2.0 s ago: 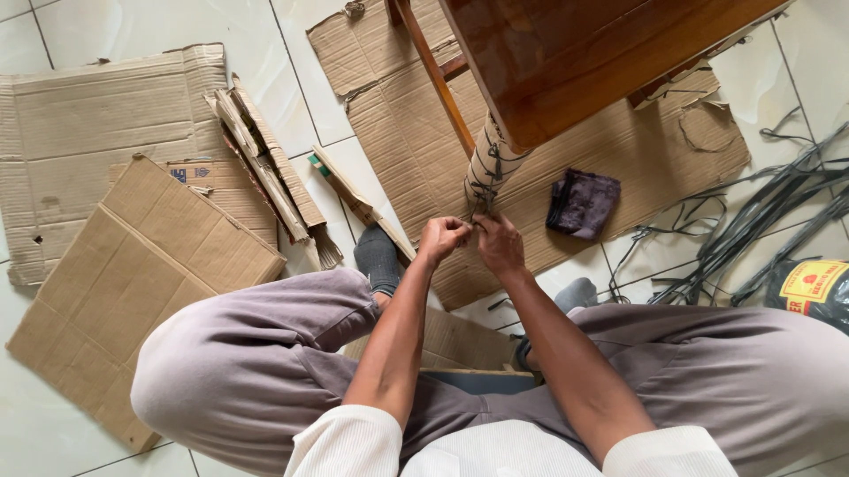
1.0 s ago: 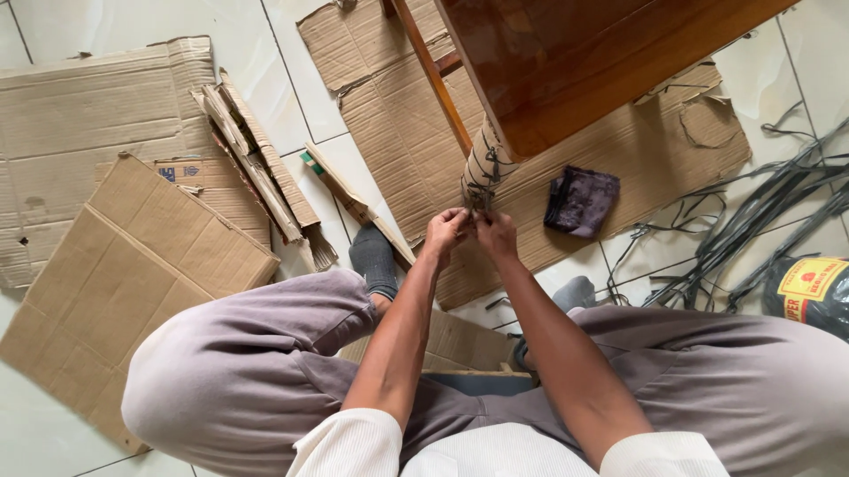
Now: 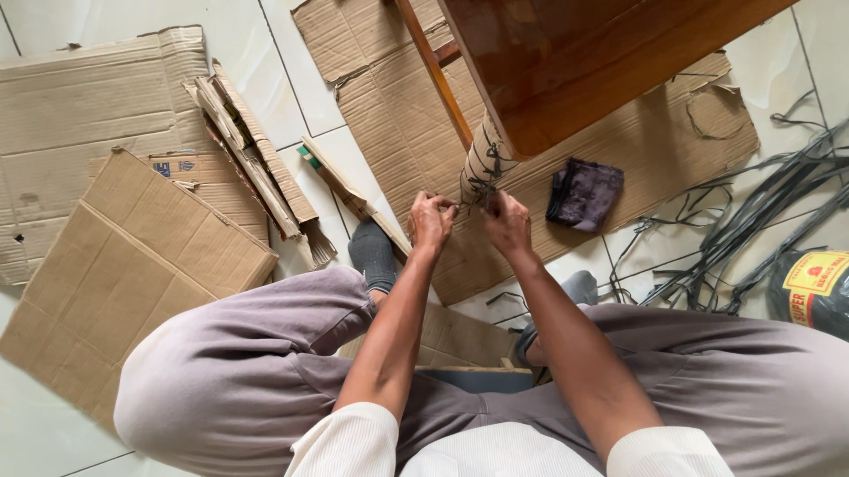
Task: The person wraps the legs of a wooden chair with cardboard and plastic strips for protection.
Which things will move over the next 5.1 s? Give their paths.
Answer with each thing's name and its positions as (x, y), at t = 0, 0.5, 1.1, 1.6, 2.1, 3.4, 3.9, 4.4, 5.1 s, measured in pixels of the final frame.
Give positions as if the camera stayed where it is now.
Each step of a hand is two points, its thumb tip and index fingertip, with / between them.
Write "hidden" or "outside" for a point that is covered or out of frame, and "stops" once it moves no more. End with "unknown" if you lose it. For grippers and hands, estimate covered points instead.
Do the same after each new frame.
left hand: (456, 206)/(453, 203) (448, 191)/(444, 192) (449, 206)/(463, 205) (450, 190)/(460, 191) (448, 208)/(458, 200) (462, 193)/(460, 192) stops
right hand: (482, 209)/(490, 199) (497, 200)/(496, 194) (484, 212)/(482, 194) (494, 190)/(490, 199) (480, 205)/(480, 198) (473, 202)/(478, 195) (475, 196)/(482, 193) (475, 200)/(480, 192) (473, 203)/(475, 193)

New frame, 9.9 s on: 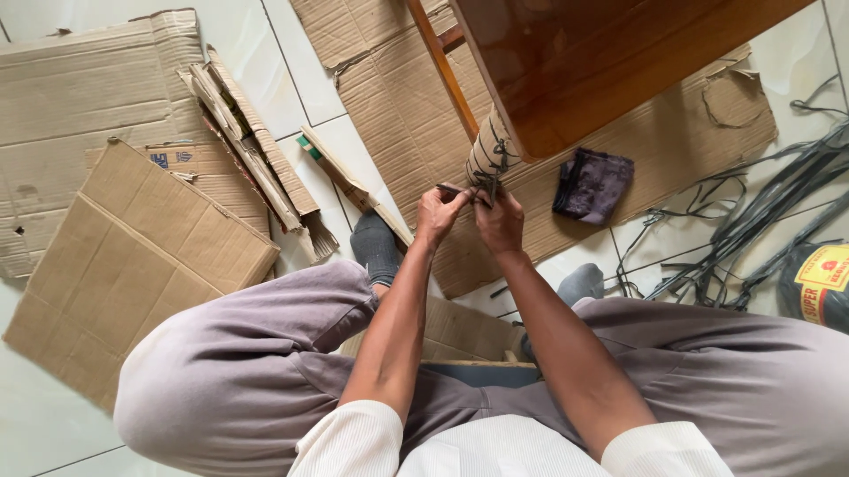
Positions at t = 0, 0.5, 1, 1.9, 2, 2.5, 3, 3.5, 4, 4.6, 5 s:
short black plastic strip: (475, 192) (477, 188) (477, 182) (478, 178) (478, 178) (481, 180) (479, 180) (479, 178) (477, 175) (483, 186) (492, 218)
left hand: (467, 194)/(466, 195) (465, 183)/(465, 188) (464, 179)/(464, 183) (464, 182)/(462, 185) (463, 182)/(462, 185) (467, 188)/(471, 185) (465, 187)/(469, 185) (466, 183)/(463, 179) (455, 167)/(453, 165) (439, 146)/(440, 142) outside
right hand: (477, 197)/(477, 188) (475, 197)/(477, 189) (478, 187)/(485, 183) (474, 196)/(476, 185) (473, 198)/(474, 185) (479, 192)/(481, 183) (477, 193)/(480, 182) (477, 192)/(484, 185) (479, 190)/(487, 194) (494, 207)/(502, 214) (555, 156)/(552, 159)

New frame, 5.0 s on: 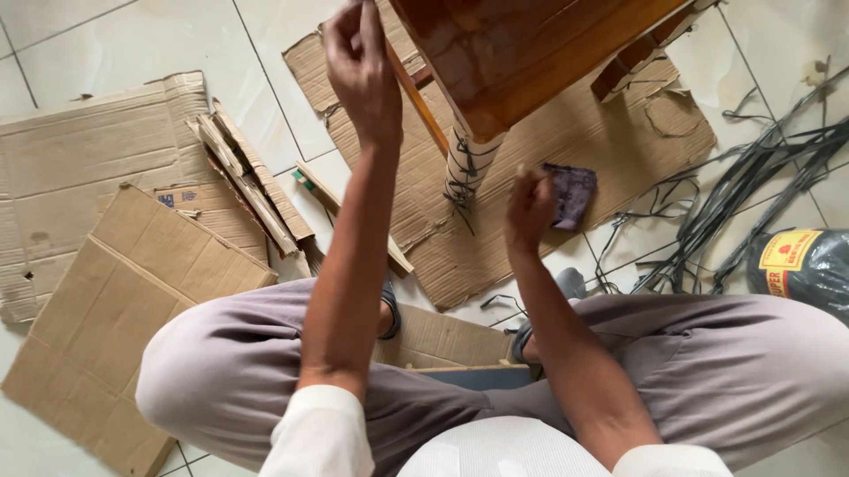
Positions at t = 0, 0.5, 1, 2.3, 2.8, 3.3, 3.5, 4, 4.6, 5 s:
wooden chair: (531, 50) (546, 19) (558, 4) (541, 1) (558, 3) (541, 21) (523, 29) (520, 33) (521, 51) (521, 51)
folded cardboard strip with green mark: (322, 196) (322, 196) (322, 196) (322, 196) (322, 196) (322, 196) (322, 196) (322, 196) (322, 196) (336, 228)
large torn cardboard sheet: (501, 162) (501, 162) (501, 162) (540, 150) (521, 137) (523, 174) (518, 195) (482, 205) stops
left hand: (368, 16)/(368, 9) outside outside outside outside (471, 13)/(404, 21) (467, 64)/(409, 59) (465, 90)/(406, 80) (422, 179)/(424, 180) (382, 228)/(367, 223)
right hand: (522, 172)/(520, 176) (640, 26)/(689, 5) (616, 54)/(669, 38) (676, 1)/outside outside outside outside outside (506, 98)/(487, 83) (409, 229)/(409, 224)

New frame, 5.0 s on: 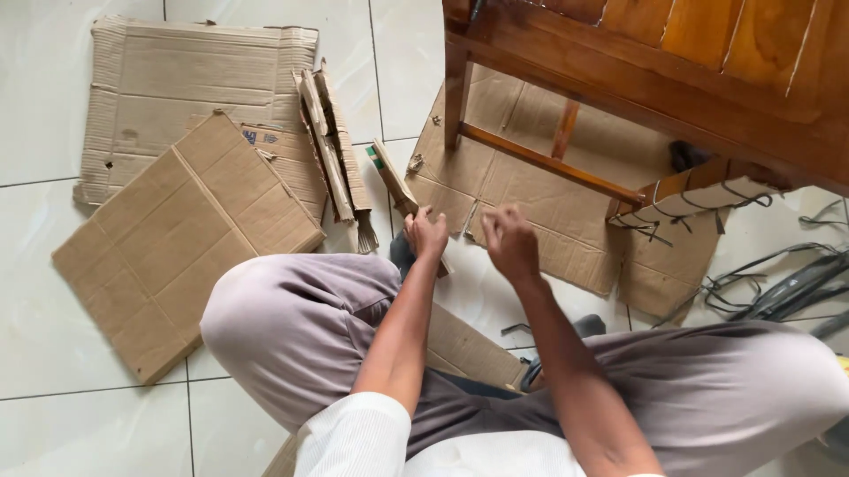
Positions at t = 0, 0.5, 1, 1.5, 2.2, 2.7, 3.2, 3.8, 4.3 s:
folded cardboard strip with green mark: (403, 201) (448, 209) (521, 243) (573, 238) (593, 189) (586, 162) (572, 158) (575, 172) (586, 193)
left hand: (441, 216)/(428, 207) (451, 209)/(445, 203) (493, 241)/(499, 233) (549, 240)/(548, 198) (530, 186)/(546, 177) (525, 149)/(530, 151) (514, 137)/(522, 131) (535, 165)/(536, 147) (588, 207)/(590, 174)
right hand: (485, 221)/(485, 216) (494, 263)/(494, 259) (536, 248)/(539, 231) (579, 247)/(586, 245) (613, 206)/(607, 185) (603, 194)/(616, 171) (583, 194)/(603, 166) (599, 194)/(602, 182) (590, 209)/(596, 194)

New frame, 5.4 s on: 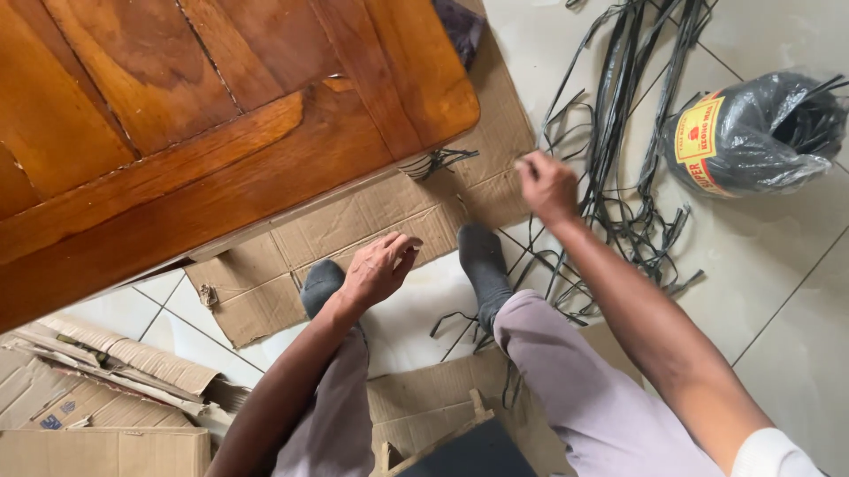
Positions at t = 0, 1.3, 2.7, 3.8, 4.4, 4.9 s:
long black plastic strip: (544, 143) (424, 232) (406, 193) (400, 199) (411, 197) (415, 199)
left hand: (415, 253)/(418, 245) (389, 189)/(385, 189) (391, 166)/(383, 149) (380, 181)/(380, 180) (384, 181)/(380, 170) (375, 180)/(371, 165)
right hand: (519, 162)/(523, 165) (431, 228)/(427, 239) (405, 186)/(400, 200) (405, 180)/(400, 207) (405, 190)/(392, 187) (406, 204)/(407, 204)

